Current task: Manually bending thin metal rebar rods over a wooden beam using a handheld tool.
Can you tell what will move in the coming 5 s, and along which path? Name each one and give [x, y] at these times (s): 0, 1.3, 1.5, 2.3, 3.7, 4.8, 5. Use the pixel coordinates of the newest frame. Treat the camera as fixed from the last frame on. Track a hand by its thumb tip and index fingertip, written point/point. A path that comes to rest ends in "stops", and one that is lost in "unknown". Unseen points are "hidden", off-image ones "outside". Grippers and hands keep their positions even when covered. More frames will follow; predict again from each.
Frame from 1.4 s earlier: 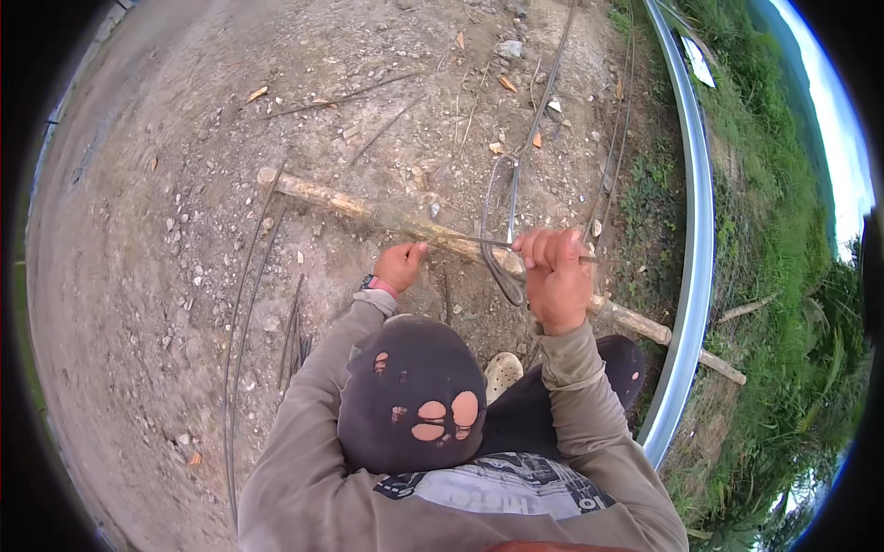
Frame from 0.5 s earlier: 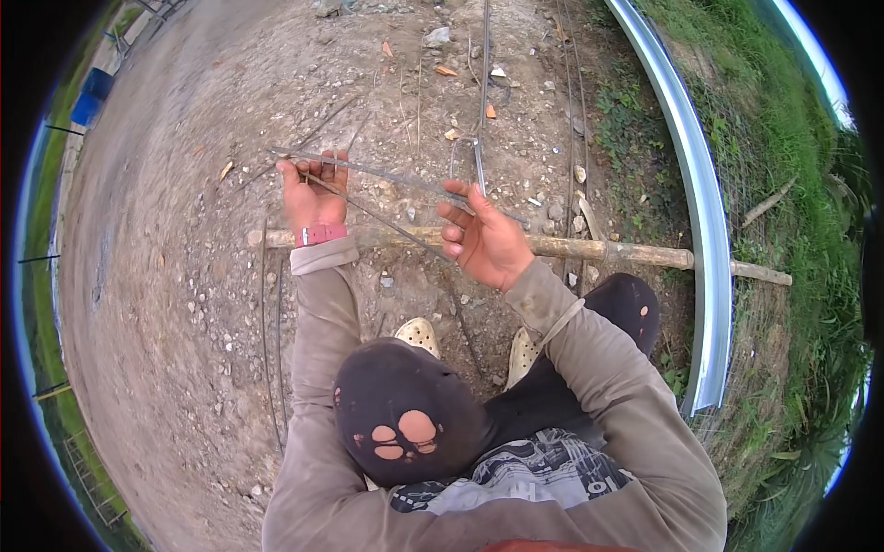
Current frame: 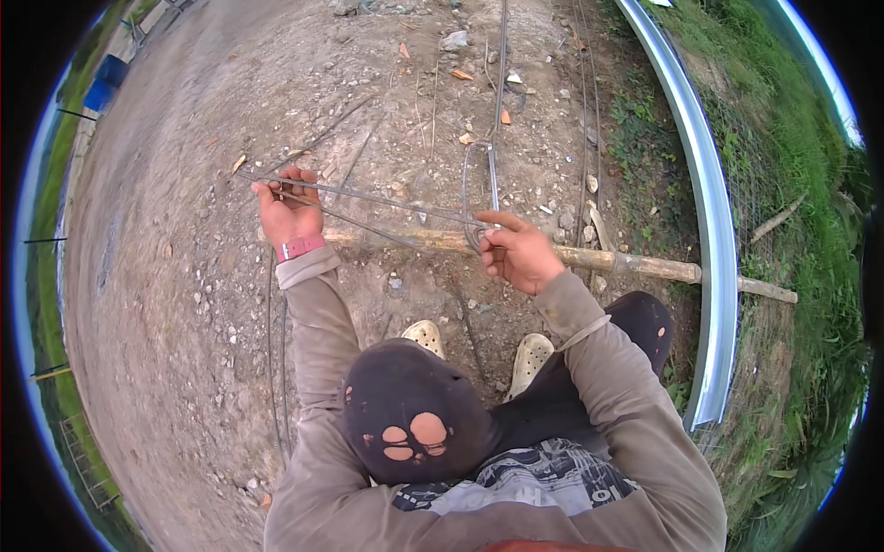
metal-framed hacksaw: [479, 190] [479, 190] [479, 190] [479, 190] [479, 190] [473, 186] [402, 219]
thin rebar rod: [387, 201] [382, 233] [379, 231] [424, 235] hidden hidden hidden
short thin rebar piece: [345, 218] [365, 232] [361, 230] [207, 269] hidden hidden hidden
left hand: [254, 190]/[277, 185] [282, 199]/[296, 192] [283, 202]/[297, 196] [251, 237]/[253, 236] [434, 281]/[427, 285] [359, 241]/[361, 258] [359, 241]/[363, 260]
right hand: [494, 228]/[481, 214] [457, 272]/[452, 257] [458, 271]/[452, 256] [489, 261]/[489, 257] [445, 294]/[446, 287] [482, 234]/[483, 217] [439, 262]/[441, 256]

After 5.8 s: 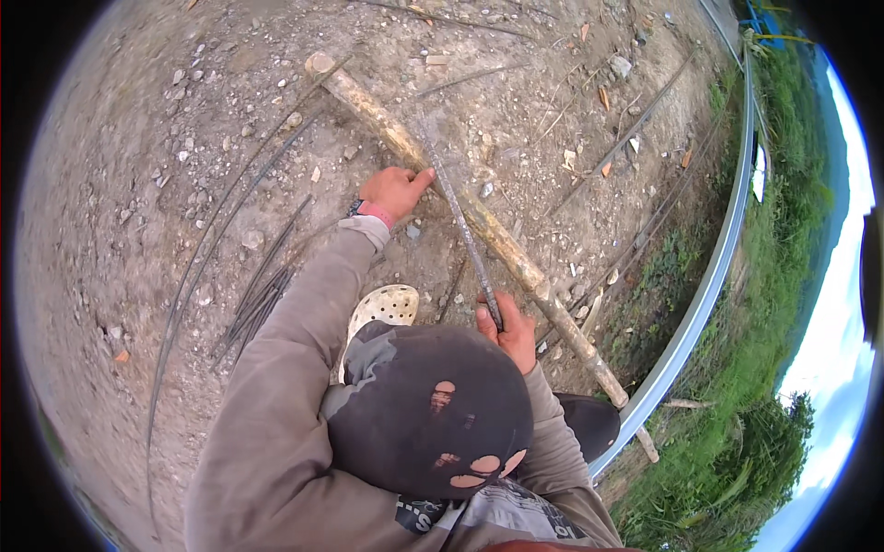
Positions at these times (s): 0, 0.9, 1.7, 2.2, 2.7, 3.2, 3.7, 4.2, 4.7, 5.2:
metal-framed hacksaw: [460, 224] [440, 197] [437, 176] [436, 175] [442, 172] [456, 196] [454, 187] [446, 173] [429, 145] [430, 150]
left hand: [431, 173]/[412, 188] [422, 171]/[404, 185] [420, 165]/[402, 173] [417, 164]/[401, 174] [424, 164]/[409, 176] [424, 166]/[408, 182] [419, 162]/[407, 176] [420, 160]/[405, 179] [418, 156]/[408, 172] [415, 153]/[401, 176]
right hand: [482, 311]/[485, 298] [461, 277]/[465, 263] [465, 236]/[470, 220] [471, 230]/[470, 222] [470, 230]/[468, 229] [480, 267]/[479, 263] [484, 252]/[482, 248] [474, 240]/[474, 241] [455, 207]/[458, 210] [459, 214]/[461, 212]

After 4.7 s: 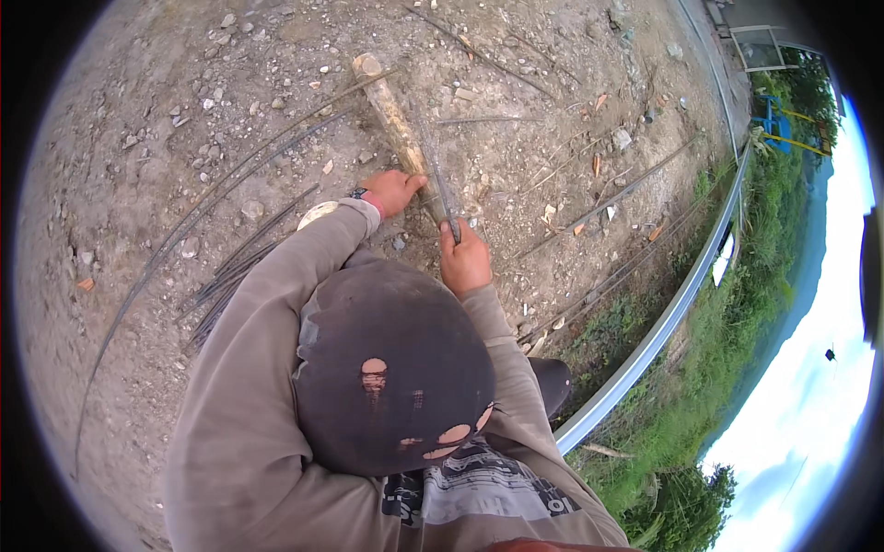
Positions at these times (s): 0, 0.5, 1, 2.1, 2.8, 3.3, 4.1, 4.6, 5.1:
metal-framed hacksaw: [437, 172] [435, 176] [435, 177] [454, 245] [434, 175] [438, 193] [431, 159] [435, 185] [437, 196]
right hand: [449, 237]/[450, 240] [451, 244]/[452, 241] [444, 238]/[446, 236] [465, 304]/[462, 302] [443, 241]/[446, 241] [448, 254]/[450, 254] [440, 235]/[443, 234] [445, 245]/[447, 244] [446, 260]/[447, 256]

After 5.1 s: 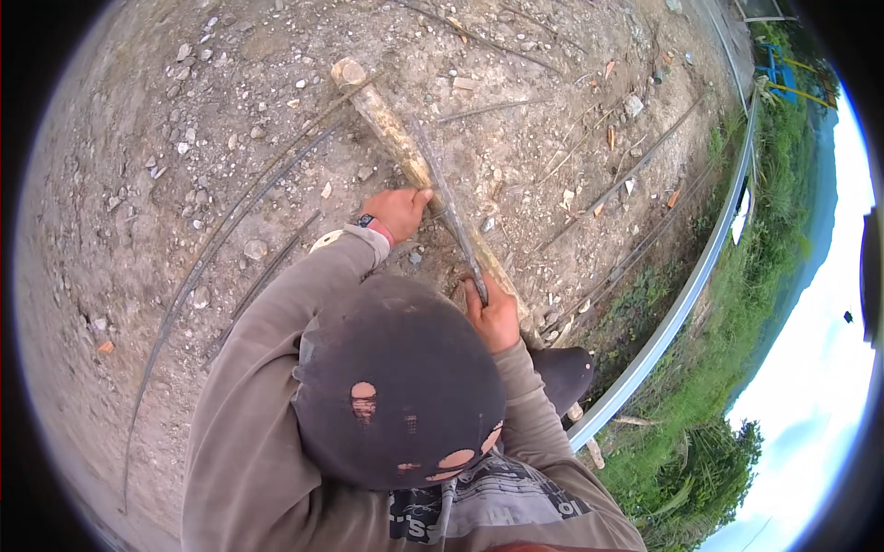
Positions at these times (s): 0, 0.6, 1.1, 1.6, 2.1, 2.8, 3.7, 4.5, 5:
metal-framed hacksaw: [450, 214] [464, 259] [452, 243] [443, 203] [435, 167] [452, 271] [455, 251] [450, 278] [451, 264]
right hand: [468, 284]/[469, 279] [479, 331]/[480, 320] [466, 316]/[470, 300] [454, 291]/[460, 275] [446, 258]/[450, 244] [466, 339]/[471, 320] [462, 311]/[467, 297] [464, 346]/[468, 329] [463, 330]/[468, 314]

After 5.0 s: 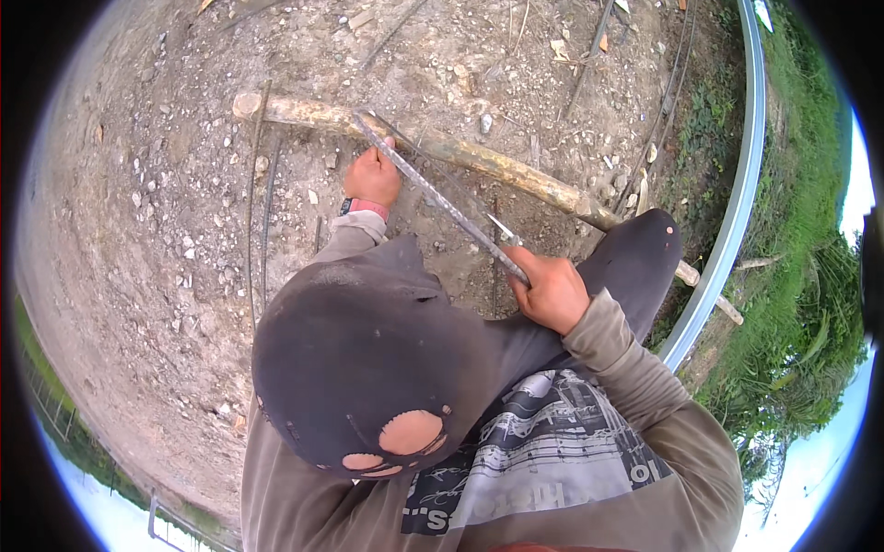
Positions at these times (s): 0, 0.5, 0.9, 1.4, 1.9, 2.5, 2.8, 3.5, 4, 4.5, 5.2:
metal-framed hacksaw: [442, 199] [399, 153] [431, 184] [388, 139] [357, 117] [414, 167] [361, 119] [447, 201] [434, 191] [394, 151] [386, 140]
left hand: [389, 143]/[385, 157] [389, 142]/[385, 158] [388, 146]/[386, 159] [388, 146]/[388, 155] [389, 140]/[387, 157] [389, 143]/[387, 158] [390, 139]/[385, 159] [391, 140]/[386, 160] [386, 142]/[383, 156] [382, 141]/[380, 155] [361, 134]/[364, 146]
right hand: [492, 260]/[489, 240] [463, 231]/[463, 212] [483, 245]/[478, 224] [462, 217]/[457, 197] [434, 200]/[434, 181] [471, 234]/[473, 214] [430, 191]/[429, 172] [502, 262]/[495, 238] [491, 256]/[487, 232] [467, 231]/[463, 211] [439, 205]/[438, 187]

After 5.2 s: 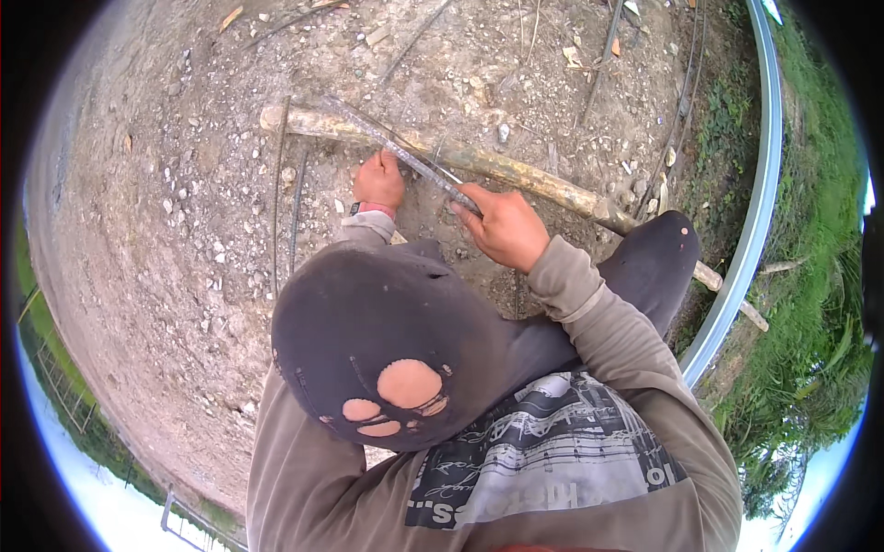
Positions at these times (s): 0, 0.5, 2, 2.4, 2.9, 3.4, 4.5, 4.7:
metal-framed hacksaw: [405, 152] [399, 149] [412, 167] [418, 175] [382, 115] [471, 84] [462, 108] [462, 108]
thin rebar rod: hidden hidden hidden hidden [358, 126] [372, 149] [380, 136] [362, 140]
left hand: [383, 145]/[387, 158] [396, 144]/[395, 163] [370, 142]/[373, 153] [386, 137]/[388, 153] [355, 126]/[356, 146] [366, 164]/[366, 175] [318, 208]/[305, 231] [302, 210]/[291, 231]
right hand: [456, 212]/[455, 195] [460, 206]/[463, 196] [479, 218]/[479, 198] [484, 227]/[488, 206] [470, 204]/[465, 189] [485, 157]/[488, 137] [465, 95]/[492, 92] [472, 95]/[492, 91]

